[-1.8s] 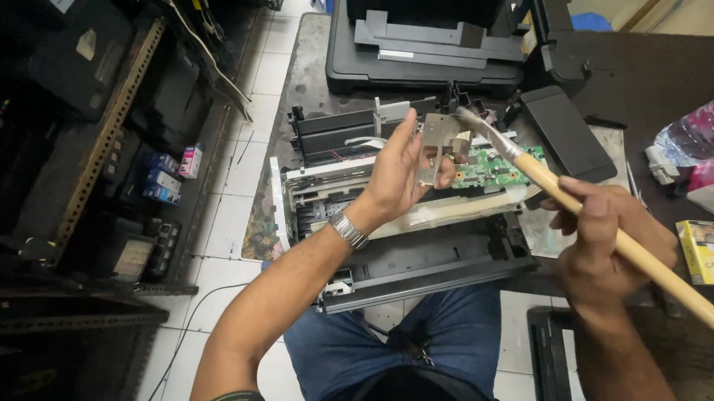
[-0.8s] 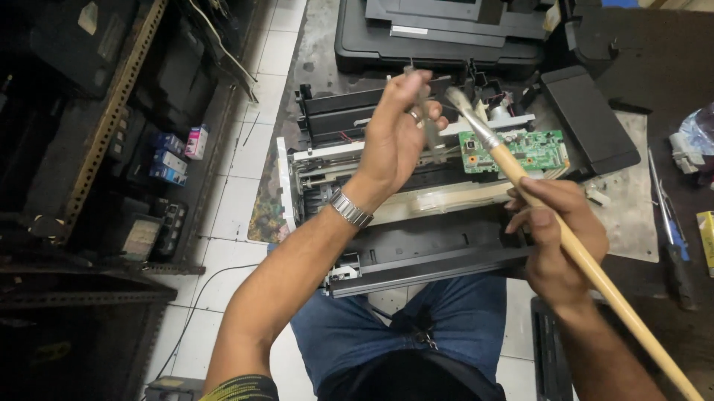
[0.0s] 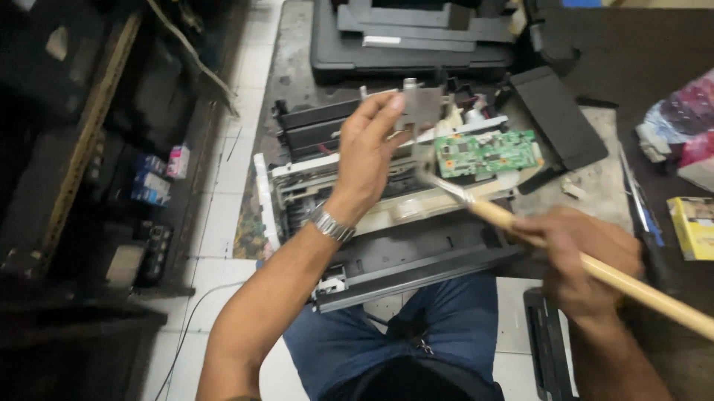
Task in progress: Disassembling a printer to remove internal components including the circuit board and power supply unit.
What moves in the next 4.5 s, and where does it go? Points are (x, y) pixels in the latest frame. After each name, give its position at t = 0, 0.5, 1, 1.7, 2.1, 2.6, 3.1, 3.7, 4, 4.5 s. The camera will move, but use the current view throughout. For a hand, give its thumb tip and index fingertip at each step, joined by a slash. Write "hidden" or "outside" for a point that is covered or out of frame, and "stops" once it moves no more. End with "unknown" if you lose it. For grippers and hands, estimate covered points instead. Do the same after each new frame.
wooden-handled paintbrush: (569, 254) outside (635, 241) (652, 240) stops
metal shield bracket: (422, 111) (432, 129) (500, 142) (559, 157) (538, 156) (561, 100) (564, 124) (504, 72) (499, 106) (460, 109)
green circuit board: (486, 154) (486, 154) (486, 154) (486, 154) (498, 162) (502, 136) (466, 112) (421, 92) (417, 89) (421, 84)
left hand: (396, 107)/(407, 98) (411, 98)/(429, 92) (477, 146)/(500, 105) (506, 114)/(525, 72) (482, 183)/(502, 138) (497, 187)/(516, 134) (456, 118)/(474, 86) (392, 79)/(415, 60) (379, 74)/(417, 48) (385, 76)/(428, 47)
right hand: (553, 231)/(521, 224) (691, 229)/(690, 243) (638, 224)/(662, 228) (574, 180)/(565, 162) (542, 170)/(546, 174) (590, 122)/(568, 118) (572, 166)/(589, 122) (509, 108)/(523, 65) (474, 140)/(504, 84) (473, 143)/(504, 97)

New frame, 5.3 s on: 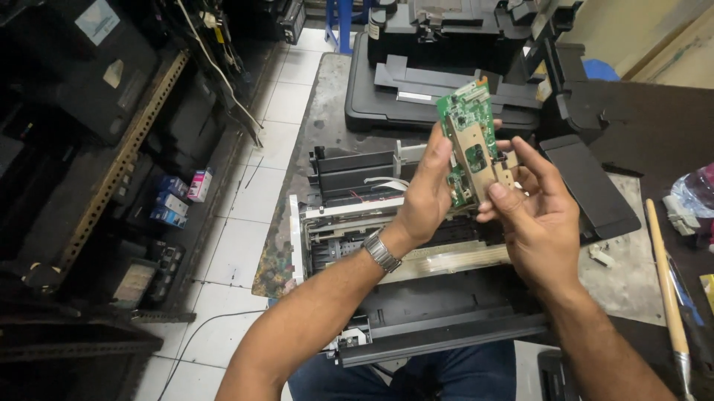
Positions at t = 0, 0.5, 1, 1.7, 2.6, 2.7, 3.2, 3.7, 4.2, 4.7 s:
metal shield bracket: (477, 159) (479, 168) (486, 170) (488, 178) (482, 182) (488, 177) (500, 176) (520, 171) (534, 166) (495, 177)
green circuit board: (471, 136) (491, 138) (505, 148) (506, 158) (496, 161) (503, 158) (510, 156) (534, 151) (555, 142) (509, 155)
left hand: (445, 142)/(475, 104) (497, 170)/(505, 125) (500, 167)/(512, 138) (494, 170)/(481, 149) (481, 148)/(473, 126) (482, 157)/(477, 123) (488, 171)/(479, 131) (494, 179)/(492, 131) (503, 193)/(506, 166) (491, 162)/(494, 163)
right hand: (498, 193)/(515, 142) (495, 185)/(516, 154) (493, 188)/(521, 167) (494, 194)/(523, 177) (478, 204)/(501, 186) (490, 200)/(505, 185) (513, 190)/(515, 179) (522, 189)/(527, 175) (531, 183)/(540, 174) (491, 198)/(503, 188)

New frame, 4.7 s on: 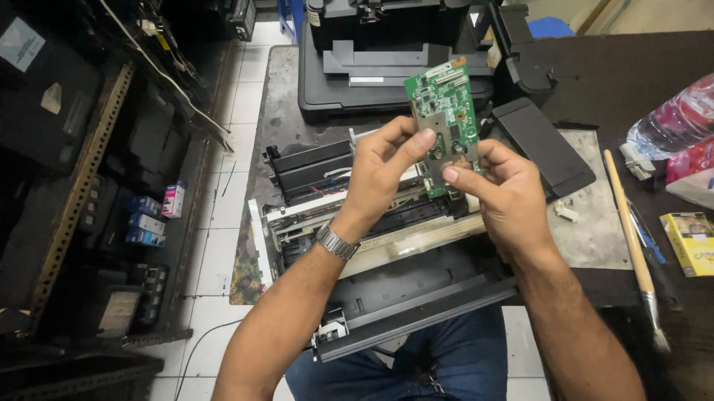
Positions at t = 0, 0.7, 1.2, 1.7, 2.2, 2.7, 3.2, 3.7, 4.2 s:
metal shield bracket: (442, 150) (434, 159) (436, 175) (457, 169) hidden hidden hidden hidden hidden
green circuit board: (445, 126) (440, 133) (438, 140) (435, 145) (409, 52) (368, 81) (369, 84) (375, 96) (375, 96)
left hand: (432, 136)/(438, 136) (419, 129)/(414, 131) (427, 140)/(424, 118) (426, 153)/(431, 111) (450, 183)/(452, 172) (454, 190)/(457, 183) (458, 196)/(460, 191) (455, 175)/(462, 169) (403, 241)/(414, 199)
right hand: (442, 173)/(452, 159) (447, 175)/(451, 169) (448, 187)/(449, 169) (495, 181)/(488, 176) (437, 79)/(438, 51) (396, 102)/(385, 76) (394, 107)/(385, 81) (464, 109)/(465, 89) (546, 234)/(605, 197)

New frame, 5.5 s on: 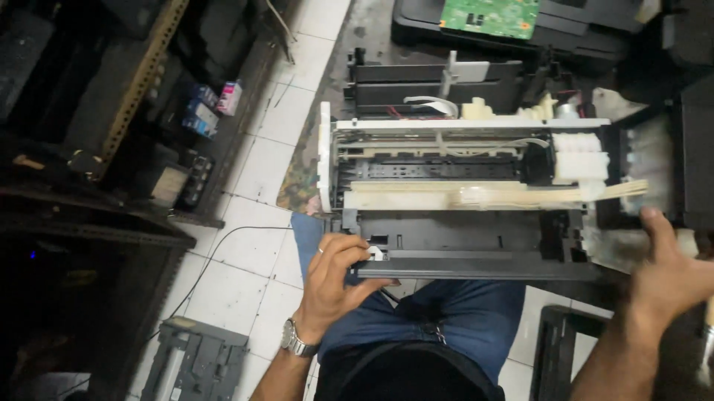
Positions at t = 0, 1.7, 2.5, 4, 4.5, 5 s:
black ink tank unit: (678, 167) (625, 191) stops
white flat ribbon cable: (325, 156) (325, 156) (327, 144) (324, 147) (324, 144) (316, 136)
left hand: (394, 283)/(368, 253) (278, 251)/(266, 242) (322, 114)/(326, 116) (327, 114)/(324, 115) (323, 113)/(323, 107) (311, 104)/(310, 101)

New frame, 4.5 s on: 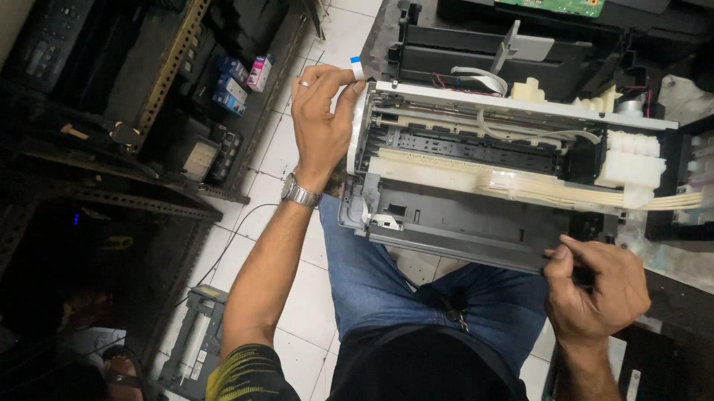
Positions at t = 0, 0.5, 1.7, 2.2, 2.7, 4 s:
white flat ribbon cable: (357, 117) (350, 106) (352, 125) (336, 146) (342, 138) (326, 146)
left hand: (358, 83)/(358, 78) (348, 71)/(347, 69) (340, 173)/(316, 129) (341, 184)/(319, 147) (342, 183)/(325, 153) (337, 183)/(333, 161)

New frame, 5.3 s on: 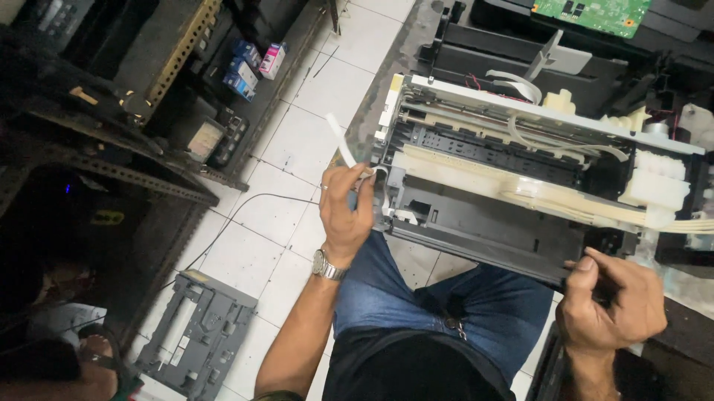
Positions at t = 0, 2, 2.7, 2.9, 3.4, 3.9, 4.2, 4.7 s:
open printer chassis: (522, 182) (542, 189) (542, 189) (542, 189) (542, 189) (542, 189) (544, 190) (550, 186)
white flat ribbon cable: (341, 143) (377, 193) stops
small blue screwdriver: hidden outside outside outside outside outside (696, 399) (710, 400)
left hand: (368, 180)/(361, 165) outside (594, 383)/(619, 386) outside outside (641, 330)/(674, 323) (625, 326)/(652, 312) (627, 327)/(652, 310)
right hand: (592, 259)/(595, 255) outside outside outside outside outside (634, 379)/(623, 352) (647, 381)/(625, 343)

